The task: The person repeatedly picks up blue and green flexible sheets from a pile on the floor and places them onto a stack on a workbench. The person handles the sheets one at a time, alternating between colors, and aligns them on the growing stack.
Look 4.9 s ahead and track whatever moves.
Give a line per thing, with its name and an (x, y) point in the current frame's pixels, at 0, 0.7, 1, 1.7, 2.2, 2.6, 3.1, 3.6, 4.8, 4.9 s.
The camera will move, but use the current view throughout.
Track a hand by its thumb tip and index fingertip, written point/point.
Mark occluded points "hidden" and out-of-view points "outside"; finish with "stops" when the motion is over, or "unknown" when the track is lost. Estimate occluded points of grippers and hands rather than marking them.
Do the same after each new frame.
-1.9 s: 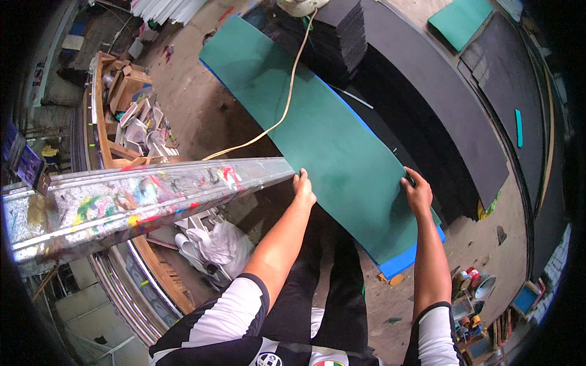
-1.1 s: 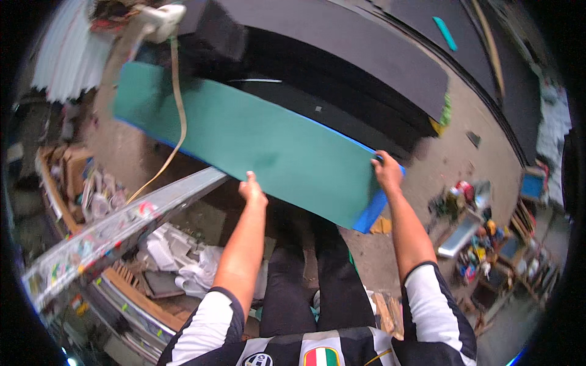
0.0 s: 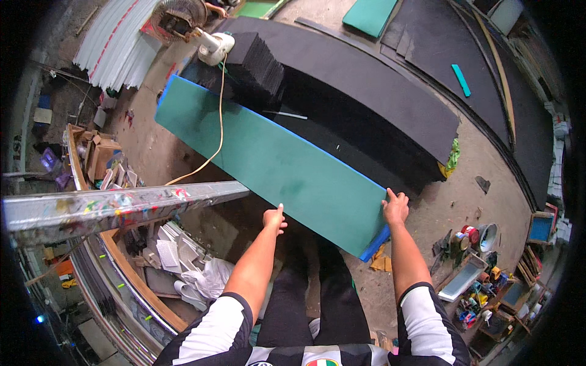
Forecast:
left hand: (283, 205)/(281, 213) (344, 280)/(336, 273) (416, 292)/(408, 282) (536, 219)/(530, 213) (550, 133)/(543, 127) (530, 73)/(524, 70) (499, 27)/(493, 27) outside (374, 35)/(376, 42) (374, 31)/(376, 38)
right hand: (384, 203)/(390, 189) (397, 275)/(403, 261) (447, 289)/(453, 273) (541, 223)/(543, 211) (555, 136)/(555, 124) (538, 76)/(533, 67) (507, 25)/(500, 16) outside (378, 35)/(376, 35) (378, 33)/(378, 33)

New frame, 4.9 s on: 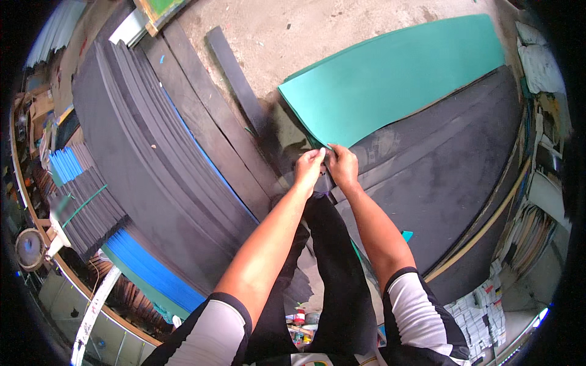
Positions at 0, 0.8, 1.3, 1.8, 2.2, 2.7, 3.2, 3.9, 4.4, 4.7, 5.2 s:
long green foam sheet: (403, 78) (362, 115) (283, 173) (290, 229) (249, 310) (250, 346) outside outside (226, 355) (200, 343) (196, 303)
left hand: (322, 148)/(320, 151) (189, 237)/(195, 231) (170, 295)/(169, 287) (181, 312)/(175, 305) (176, 363)/(169, 355) outside outside outside outside/(258, 365) (245, 360)/(243, 360) (246, 356)/(245, 355)
right hand: (329, 152)/(331, 149) (383, 139)/(371, 120) (361, 149)/(346, 136) (393, 184)/(374, 167) (435, 240)/(420, 227) (412, 314)/(393, 312) outside outside (198, 365)/(181, 365) (161, 345)/(150, 348) (173, 294)/(157, 292)

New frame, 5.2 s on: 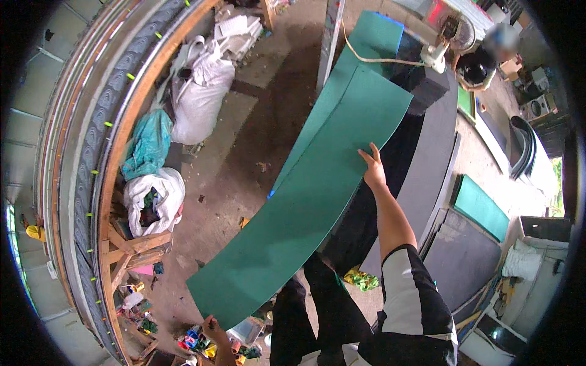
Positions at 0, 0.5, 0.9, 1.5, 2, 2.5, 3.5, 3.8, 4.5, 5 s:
long green foam sheet: (307, 201) (322, 181) (325, 159) (336, 139) (338, 125) (344, 114) (342, 113) (343, 112) (337, 123) (347, 108)
left hand: (214, 321)/(212, 318) (235, 319)/(230, 315) (246, 311)/(244, 307) (261, 295)/(254, 283) (282, 259)/(277, 254) (295, 229)/(291, 225) (303, 207)/(301, 209) (305, 201)/(302, 204) (301, 208)/(298, 214) (308, 251)/(305, 253)
right hand: (369, 167)/(361, 146) (363, 158)/(370, 154) (356, 173)/(360, 171) (339, 197)/(343, 192) (335, 184)/(342, 185) (335, 183)/(341, 179) (332, 194)/(335, 189) (335, 188)/(338, 184) (331, 201)/(343, 193) (339, 238)/(345, 233)

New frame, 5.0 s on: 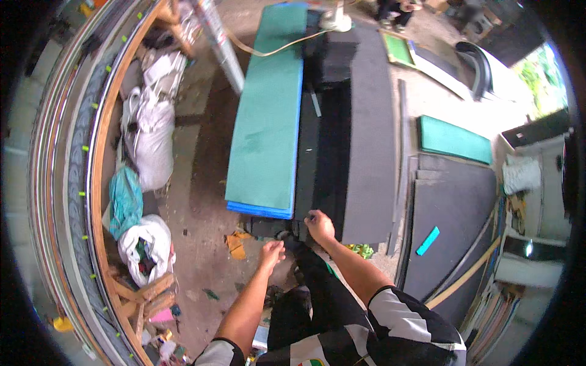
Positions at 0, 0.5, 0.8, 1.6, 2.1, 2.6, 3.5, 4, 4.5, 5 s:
long green foam sheet: (456, 140) (456, 140) (456, 140) (456, 140) (456, 140) (456, 140) (448, 142) (450, 142) (450, 137) (449, 126)
left hand: (282, 242)/(281, 244) (340, 273)/(337, 269) (400, 275)/(396, 269) (471, 229)/(468, 224) (467, 177)/(464, 173) (424, 151)/(420, 150) (424, 154)/(423, 147) (423, 151)/(422, 148) (428, 136)/(430, 130) (432, 119)/(435, 118)
right hand: (306, 220)/(311, 213) (349, 274)/(350, 262) (409, 273)/(412, 262) (477, 226)/(477, 219) (468, 176)/(467, 169) (431, 158)/(432, 150) (425, 154)/(424, 152) (427, 153)/(426, 150) (437, 144)/(435, 137) (450, 158)/(448, 148)

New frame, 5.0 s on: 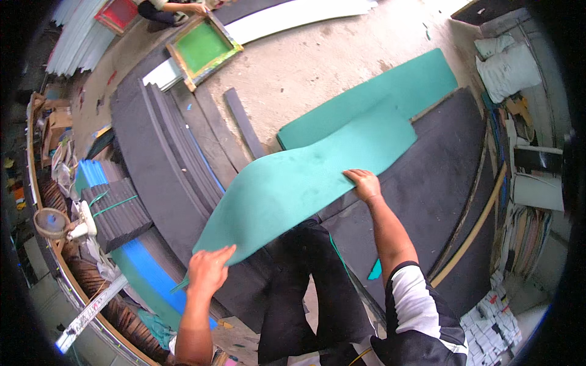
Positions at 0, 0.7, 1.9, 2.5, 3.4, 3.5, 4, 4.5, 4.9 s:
long green foam sheet: (302, 178) (250, 302) outside outside (173, 347) (178, 337) (189, 309) (177, 303) (171, 303)
left hand: (223, 267)/(233, 248) (211, 365)/(206, 358) outside outside outside outside outside outside/(225, 363) (228, 365)/(218, 361)
right hand: (355, 184)/(343, 171) (358, 204)/(338, 196) (288, 337)/(271, 332) (217, 360)/(207, 357) (155, 326)/(147, 328) (166, 315)/(156, 315) (189, 302)/(189, 292) (185, 305)/(188, 293) (197, 316)/(195, 308)

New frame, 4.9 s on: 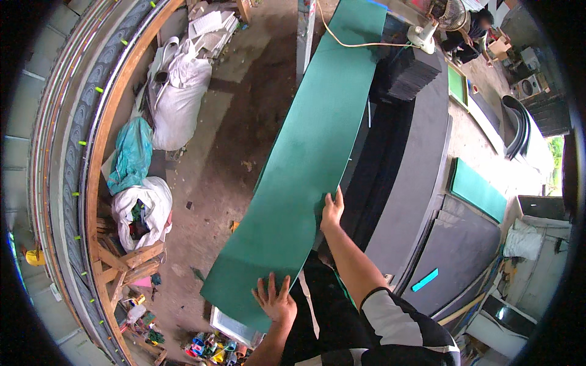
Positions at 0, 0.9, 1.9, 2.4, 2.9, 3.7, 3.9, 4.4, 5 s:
long green foam sheet: (307, 151) (325, 118) (321, 129) (330, 116) (324, 119) (322, 121) (322, 124) (329, 104) (329, 104)
left hand: (285, 293)/(288, 275) (307, 238)/(309, 215) (281, 224)/(287, 215) (280, 194)/(278, 191) (281, 188)/(276, 189) (277, 199)/(271, 207) (278, 208)/(274, 216) (312, 275)/(309, 273) (388, 328)/(385, 323)
right hand: (328, 194)/(337, 184) (333, 160)/(347, 154) (337, 176)/(344, 163) (346, 166)/(353, 152) (332, 190)/(334, 185) (324, 194)/(338, 188) (325, 200)/(340, 188) (339, 260)/(345, 250) (400, 329)/(405, 316)

